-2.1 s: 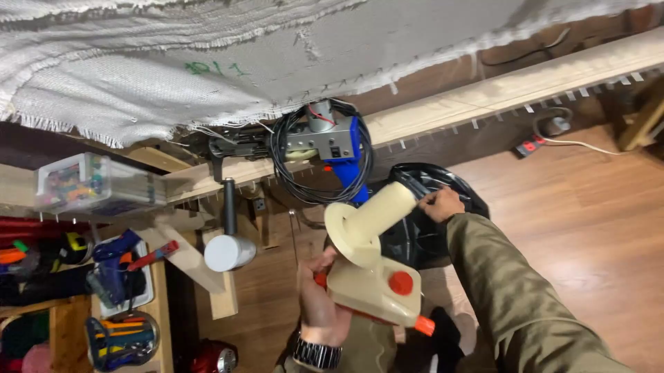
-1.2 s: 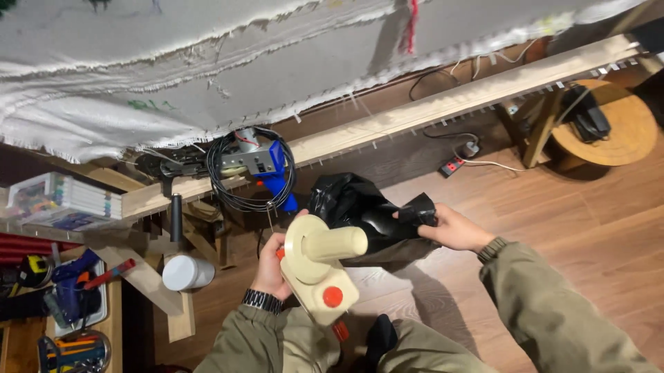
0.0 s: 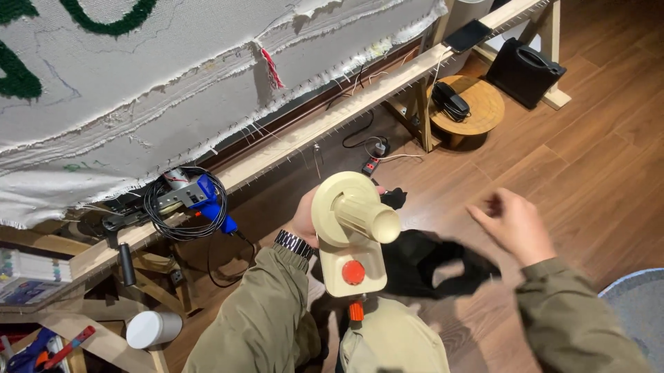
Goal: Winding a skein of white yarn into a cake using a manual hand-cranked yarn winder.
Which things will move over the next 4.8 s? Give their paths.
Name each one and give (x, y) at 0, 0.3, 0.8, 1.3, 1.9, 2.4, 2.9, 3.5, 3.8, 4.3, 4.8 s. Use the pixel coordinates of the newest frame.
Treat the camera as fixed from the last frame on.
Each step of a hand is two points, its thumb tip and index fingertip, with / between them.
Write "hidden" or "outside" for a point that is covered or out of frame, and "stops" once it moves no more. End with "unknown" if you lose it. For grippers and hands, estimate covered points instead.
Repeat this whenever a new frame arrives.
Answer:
cream and red yarn winder: (351, 236) (329, 253) (273, 290) (311, 271) (316, 261) (313, 276) (302, 284) (279, 309) (275, 328) (289, 349) (289, 372)
black plastic bag: (431, 261) (389, 261) (412, 245) (377, 246) (364, 312) stops
white yarn skein: hidden hidden hidden (390, 217) (398, 239) (391, 259) (376, 223) (309, 234) (302, 245) (308, 259) (316, 265)
left hand: (340, 182)/(375, 185) (312, 256)/(351, 201) (251, 213)/(339, 213) (297, 227)/(319, 235) (297, 238)/(311, 244) (292, 254)/(307, 255) (289, 252)/(302, 254) (275, 254)/(321, 241) (263, 268)/(316, 251) (271, 279)/(315, 262) (274, 297)/(313, 254)
right hand: (468, 210)/(487, 211) (360, 238)/(367, 235) (369, 245)/(361, 218) (392, 224)/(401, 192) (405, 211)/(402, 214) (390, 228)/(385, 242) (386, 193)/(367, 205) (322, 240)/(318, 204) (313, 249)/(312, 237) (339, 233)/(331, 243) (367, 233)/(358, 241)

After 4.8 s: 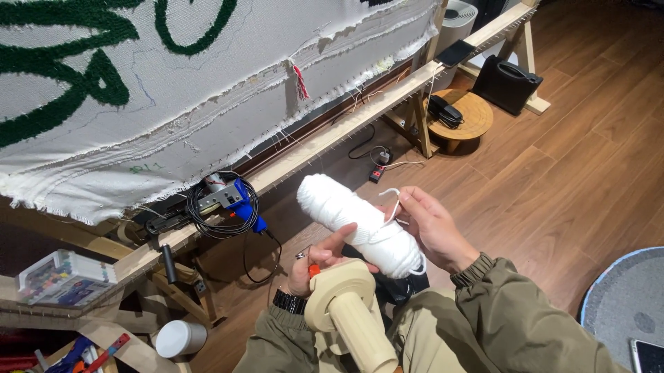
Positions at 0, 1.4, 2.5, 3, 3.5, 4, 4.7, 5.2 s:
cream and red yarn winder: (344, 316) (375, 313) (378, 298) (341, 274) (357, 293) (369, 309) (354, 275) (357, 260)
white yarn skein: (360, 225) (369, 220) (353, 213) (316, 198) (351, 208) (405, 193) (486, 209) (461, 251)
left hand: (326, 255)/(354, 220) (342, 262)/(355, 218) (343, 257)/(346, 214) (303, 242)/(305, 201) (324, 248)/(336, 204) (359, 262)/(378, 257) (338, 233)/(371, 211) (340, 209)/(375, 186)
right hand: (402, 193)/(395, 200) (389, 253)/(394, 198) (400, 241)/(399, 238) (419, 260)/(396, 258) (385, 244)/(388, 190) (414, 218)/(399, 199) (522, 234)/(443, 213) (459, 262)/(454, 234)

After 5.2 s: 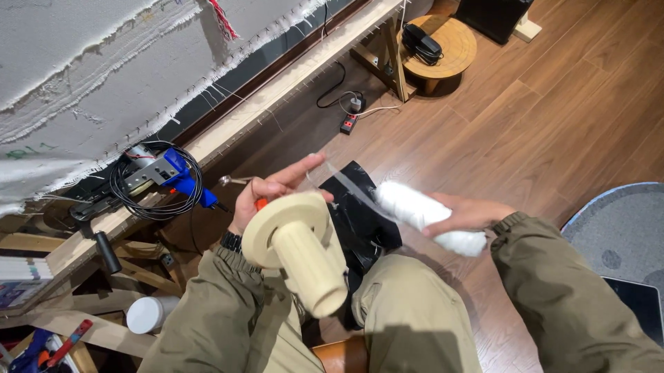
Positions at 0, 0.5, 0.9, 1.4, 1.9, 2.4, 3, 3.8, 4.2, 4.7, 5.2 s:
cream and red yarn winder: (298, 252) (319, 299) (316, 288) (311, 278) (292, 268) (279, 263) (240, 253) (245, 259) (242, 269) (238, 298) (212, 336)
black plastic bag: (359, 218) (359, 218) (359, 218) (359, 218) (359, 218) (359, 218) (289, 184) (284, 186) (317, 198) (286, 249) (286, 249)
white yarn skein: (427, 218) (415, 244) (392, 244) (372, 221) (344, 196) hidden hidden hidden hidden hidden hidden
left hand: (272, 193)/(318, 157) (314, 246)/(345, 239) (314, 244)/(340, 239) (306, 237)/(330, 233) (275, 224)/(302, 215) (259, 223)/(285, 208) (208, 220)/(234, 200) (213, 216)/(244, 193) (207, 214)/(249, 180) (194, 235)/(242, 190) (157, 279)/(224, 224)
right hand: (424, 233)/(422, 197) (407, 241)/(414, 244) (385, 238)/(400, 238) (366, 217)/(378, 214) (336, 185)/(344, 194) (333, 197)/(344, 187) (291, 211)/(292, 203) (313, 153)/(314, 155) (352, 182)/(351, 169) (241, 210)/(222, 209) (234, 137)/(232, 162)

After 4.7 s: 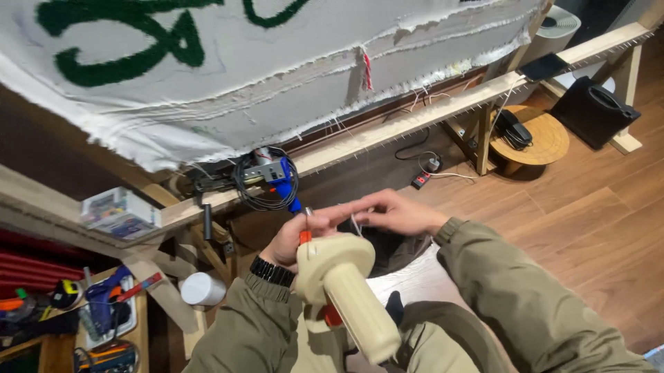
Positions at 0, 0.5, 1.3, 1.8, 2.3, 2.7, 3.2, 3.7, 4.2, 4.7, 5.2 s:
cream and red yarn winder: (337, 285) (313, 306) (336, 345) (339, 347) (316, 337) (323, 346) (330, 340) (331, 341) stops
left hand: (324, 223)/(363, 201) (298, 244)/(350, 222) (333, 276)/(369, 264) (328, 279)/(356, 292) (312, 281)/(325, 289) (316, 288)/(326, 297) (317, 287)/(324, 295) (324, 288)/(328, 296) (326, 290)/(330, 298) stops
right hand: (355, 217)/(340, 212) (412, 159)/(401, 175) (367, 295)/(373, 309) (385, 269)/(386, 282) (372, 297)/(363, 291) (365, 322)/(365, 325) (382, 328)/(377, 321) (383, 335)/(380, 328) (382, 330)/(381, 329) (383, 329)/(381, 330) (385, 338)/(384, 345)

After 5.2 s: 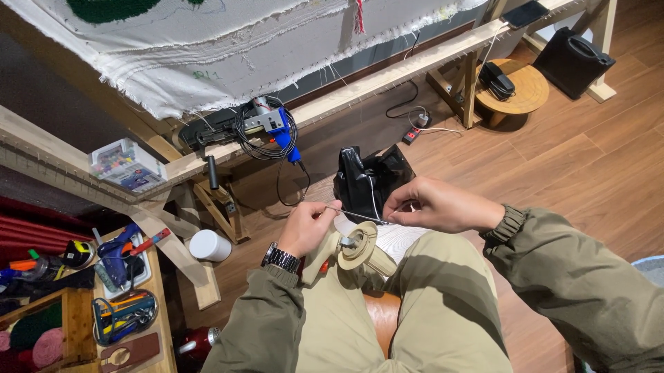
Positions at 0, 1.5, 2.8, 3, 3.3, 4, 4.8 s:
cream and red yarn winder: (341, 252) (343, 253) (339, 252) (338, 251) (321, 244) (316, 226) (327, 237)
left hand: (336, 208)/(339, 218) (340, 208)/(338, 224) (337, 205)/(340, 218) (335, 205)/(340, 216) (307, 198)/(327, 207) (275, 186)/(309, 201) (290, 190)/(322, 209)
right hand: (388, 219)/(387, 227) (395, 220)/(389, 225) (388, 222)/(384, 233) (377, 220)/(385, 228) (378, 219)/(374, 221) (393, 228)/(406, 231) (380, 215)/(376, 221)

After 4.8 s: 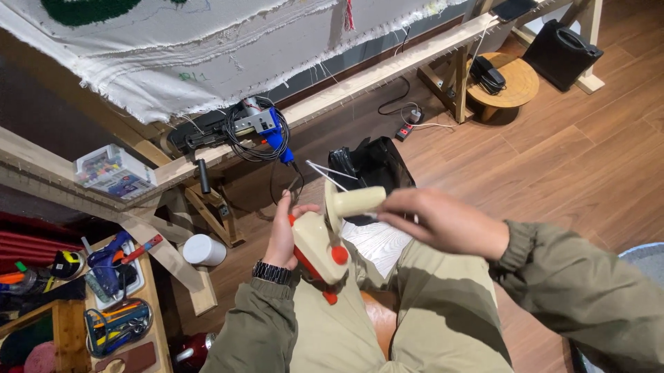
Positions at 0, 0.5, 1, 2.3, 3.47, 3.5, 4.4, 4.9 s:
cream and red yarn winder: (325, 238) (337, 238) (342, 246) (355, 257) (366, 244) (366, 244) (381, 244) (385, 241)
left hand: (286, 191)/(319, 210) (292, 195)/(332, 213) (306, 199)/(332, 222) (323, 208)/(348, 232) (311, 217)/(352, 219) (312, 216)/(353, 219) (328, 217)/(369, 223) (332, 216)/(373, 219)
right hand: (379, 216)/(376, 222) (384, 205)/(378, 209) (386, 225)/(380, 225) (392, 221)/(400, 223) (388, 209)/(387, 207) (388, 208)/(387, 207) (404, 196)/(415, 186) (412, 194)/(436, 192)

